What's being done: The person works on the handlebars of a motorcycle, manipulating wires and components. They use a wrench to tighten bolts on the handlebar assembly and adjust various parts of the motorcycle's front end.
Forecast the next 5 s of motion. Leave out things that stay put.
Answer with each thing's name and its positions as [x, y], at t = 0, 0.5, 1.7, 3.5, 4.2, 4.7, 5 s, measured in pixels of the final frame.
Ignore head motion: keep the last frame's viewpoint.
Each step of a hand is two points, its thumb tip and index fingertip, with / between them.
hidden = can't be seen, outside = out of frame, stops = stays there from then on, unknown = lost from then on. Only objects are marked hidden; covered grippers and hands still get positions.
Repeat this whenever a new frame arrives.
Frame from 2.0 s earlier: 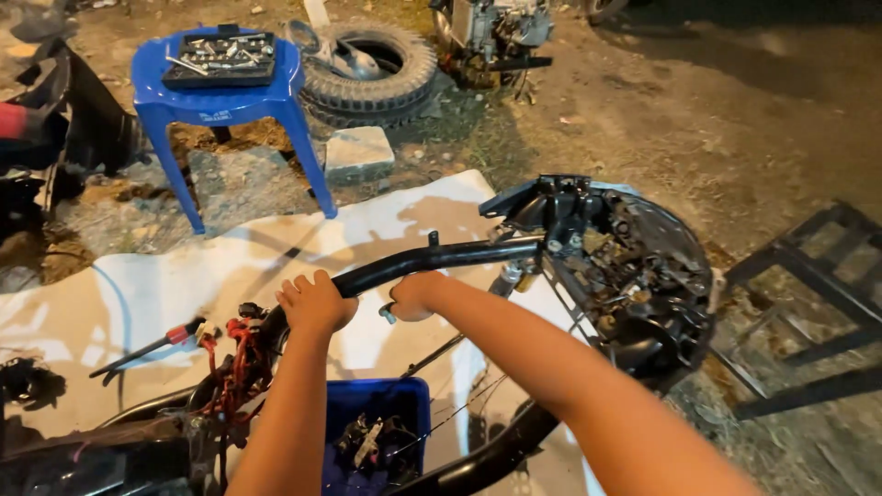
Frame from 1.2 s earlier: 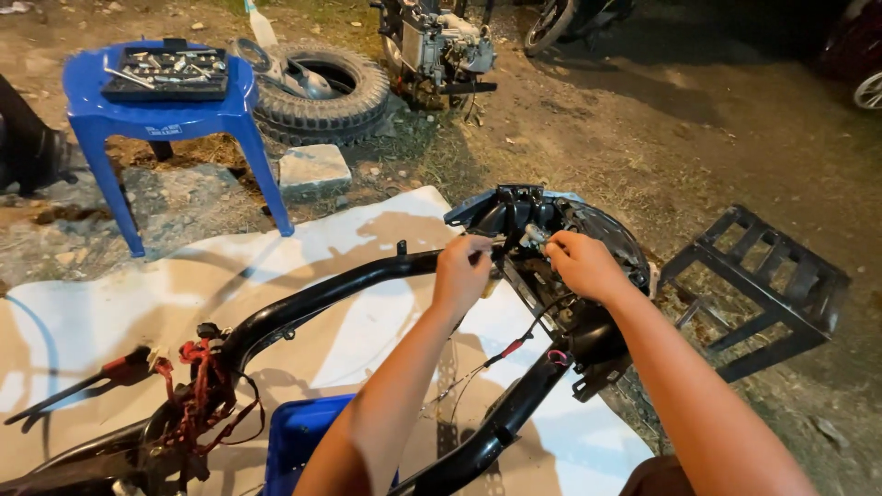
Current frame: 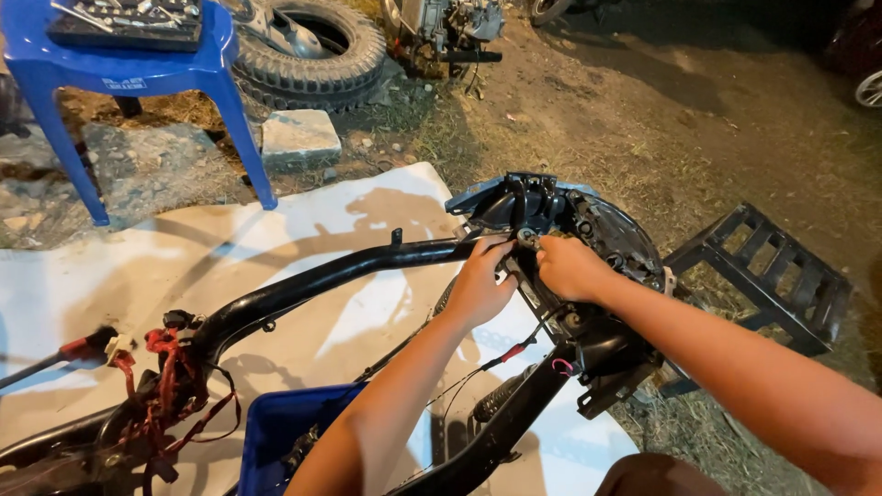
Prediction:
ratchet wrench with red and black handle: [533, 241] [524, 244] [537, 259] outside outside outside outside
left hand: [516, 278]/[514, 243] [494, 253]/[509, 240] [527, 242]/[532, 242] unknown
right hand: [540, 256]/[546, 258] [506, 253]/[496, 260] [533, 268]/[533, 283] outside outside outside outside

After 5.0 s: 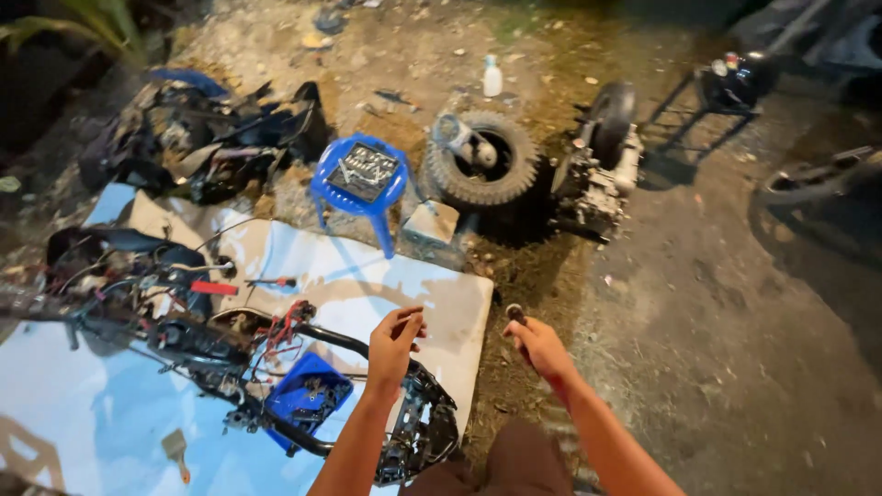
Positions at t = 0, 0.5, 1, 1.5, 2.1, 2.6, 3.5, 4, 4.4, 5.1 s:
ratchet wrench with red and black handle: [518, 322] [471, 208] [444, 180] [402, 180] [392, 169] [387, 154] [382, 160] [378, 158] [356, 164] [333, 218]
small metal socket: hidden [394, 239] [396, 213] [368, 200] [364, 160] hidden hidden hidden hidden hidden
small metal socket: hidden hidden hidden hidden hidden hidden hidden [363, 159] [343, 173] [314, 222]
left hand: [415, 319]/[420, 315] [398, 240]/[394, 231] [394, 210]/[399, 211] [368, 201]/[368, 200] [365, 161]/[363, 160] [368, 170]/[363, 166] [368, 171]/[366, 169] [366, 159]/[360, 158] [340, 173]/[341, 172] [310, 225]/[313, 225]
right hand: [514, 327]/[507, 338] [468, 207]/[468, 218] [441, 181]/[443, 190] [401, 180]/[402, 188] [389, 170]/[393, 173] [382, 158]/[381, 154] [382, 164]/[380, 157] [370, 166]/[370, 153] [356, 157]/[359, 170] [327, 213]/[343, 218]

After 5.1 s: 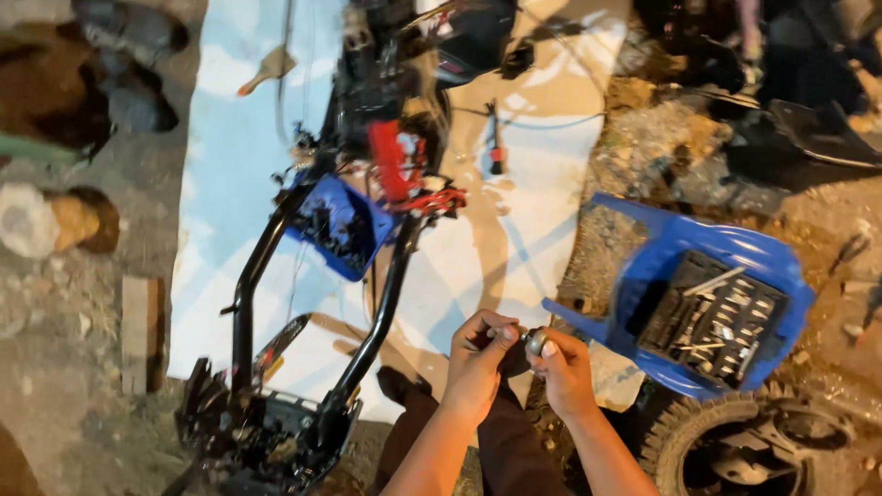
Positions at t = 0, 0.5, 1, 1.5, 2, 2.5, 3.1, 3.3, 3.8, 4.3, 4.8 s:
ratchet wrench with red and black handle: [537, 347] [445, 409] [321, 436] [306, 406] [283, 392] [278, 409] [275, 408] [276, 407] [274, 408] [279, 405] [272, 402]
small metal socket: [520, 332] [398, 411] [299, 445] [292, 409] hidden hidden hidden hidden hidden hidden hidden
left hand: [512, 326]/[513, 327] [390, 420]/[396, 421] [285, 454]/[281, 455] [292, 419]/[286, 421] [229, 454]/[221, 448] [232, 461]/[223, 453] [232, 456]/[225, 449] [236, 452]/[227, 447] [238, 447]/[237, 442] [245, 444]/[246, 443] [248, 435]/[244, 434]
right hand: [547, 341]/[540, 361] [439, 397]/[458, 425] [315, 423]/[320, 444] [299, 393]/[312, 416] [279, 388]/[293, 392] [269, 411]/[283, 408] [269, 414]/[282, 405] [272, 413]/[284, 401] [271, 418]/[281, 399] [287, 403]/[279, 397] [278, 406]/[274, 401]

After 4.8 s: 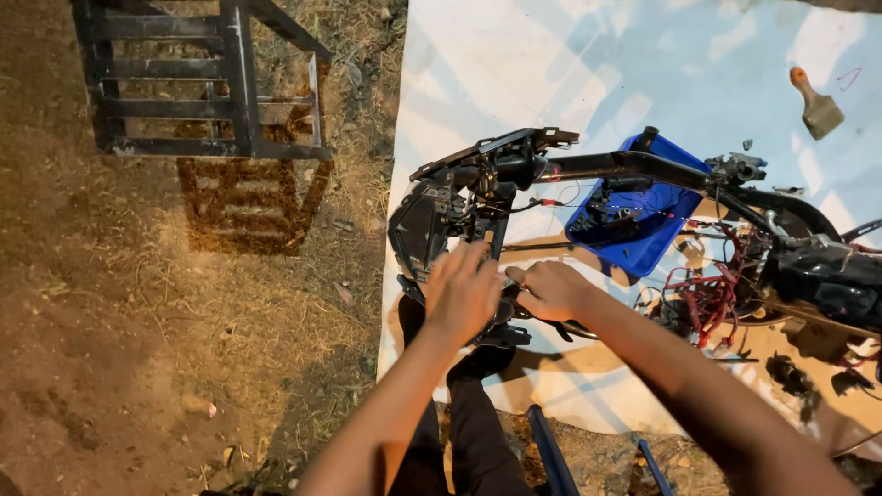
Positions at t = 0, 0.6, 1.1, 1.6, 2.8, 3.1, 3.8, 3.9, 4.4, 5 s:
ratchet wrench with red and black handle: [518, 280] [536, 291] [543, 292] [546, 292] [561, 290] [562, 287] [567, 295] [564, 299] [576, 306] [560, 309]
left hand: [499, 281]/[492, 268] [505, 286]/[512, 283] [507, 290]/[517, 284] [510, 290]/[517, 285] [528, 293]/[532, 288] [532, 293]/[538, 286] [536, 303]/[536, 301] [534, 308]/[538, 303] [534, 326]/[540, 318] [541, 333]/[541, 329]
right hand: [520, 295]/[515, 279] [590, 274]/[567, 281] [627, 273]/[588, 244] [630, 322]/[619, 294] [673, 310]/[636, 283] [661, 300]/[627, 279] [636, 255]/[609, 265] [632, 256]/[609, 264] [609, 259]/[606, 278] [571, 259]/[573, 265]

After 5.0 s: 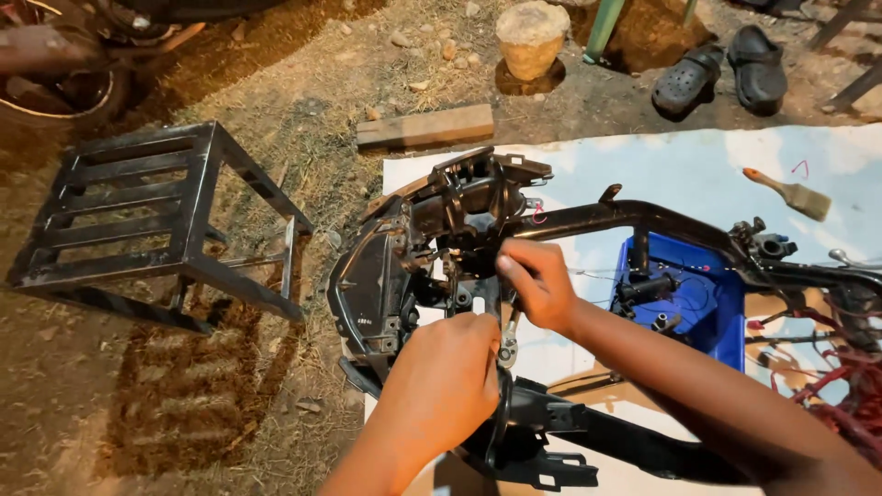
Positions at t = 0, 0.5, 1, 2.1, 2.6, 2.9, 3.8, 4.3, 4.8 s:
ratchet wrench with red and black handle: [511, 325] [536, 369] [497, 323] [515, 307] [523, 315] [501, 297] [541, 329] [500, 295] [544, 342]
left hand: [486, 356]/[485, 350] [480, 372]/[501, 356] [486, 357]/[475, 366] [481, 365]/[476, 354] [476, 350]/[496, 322] [482, 343]/[487, 318] [492, 346]/[496, 305] [490, 333]/[490, 289] [490, 329]/[485, 294]
right hand: [509, 258]/[517, 274] [543, 369]/[553, 378] [487, 282]/[478, 269] [516, 281]/[529, 271] [527, 327]/[547, 298] [488, 295]/[493, 259] [563, 345]/[556, 334] [511, 282]/[495, 277] [561, 370]/[553, 350]

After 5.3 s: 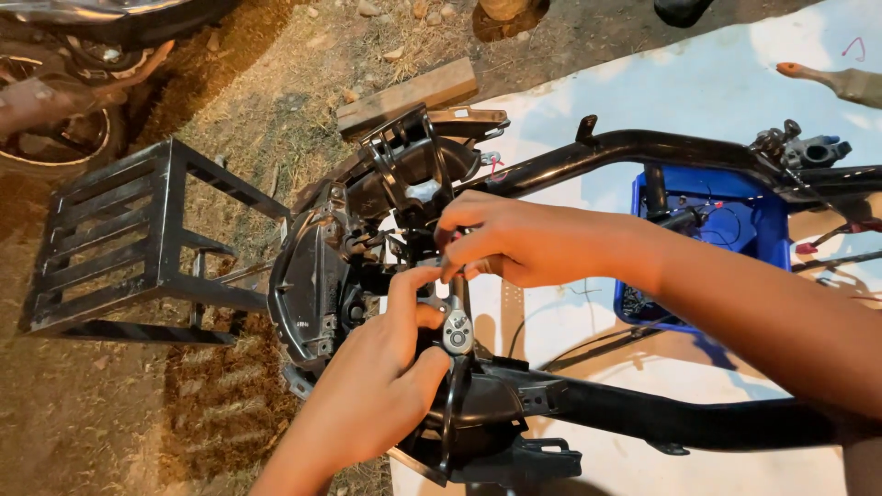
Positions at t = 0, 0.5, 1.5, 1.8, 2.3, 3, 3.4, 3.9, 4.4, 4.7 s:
ratchet wrench with red and black handle: [456, 298] [506, 349] [504, 358] [494, 328] [481, 323] [463, 306] [498, 344] [477, 321] [487, 329] [495, 353]
left hand: [436, 350]/[433, 272] [442, 345]/[435, 294] [447, 347]/[436, 303] [444, 353]/[437, 299] [452, 360]/[437, 304] [449, 359]/[437, 294] [445, 361]/[433, 305] [448, 362]/[432, 291] [443, 359]/[427, 297] [441, 361]/[429, 305]
right hand: [482, 276]/[449, 284] [540, 373]/[516, 347] [538, 383]/[521, 360] [543, 326]/[506, 323] [513, 323]/[497, 317] [502, 293]/[481, 307] [530, 352]/[509, 340] [516, 314]/[485, 316] [517, 331]/[487, 318] [552, 376]/[510, 353]

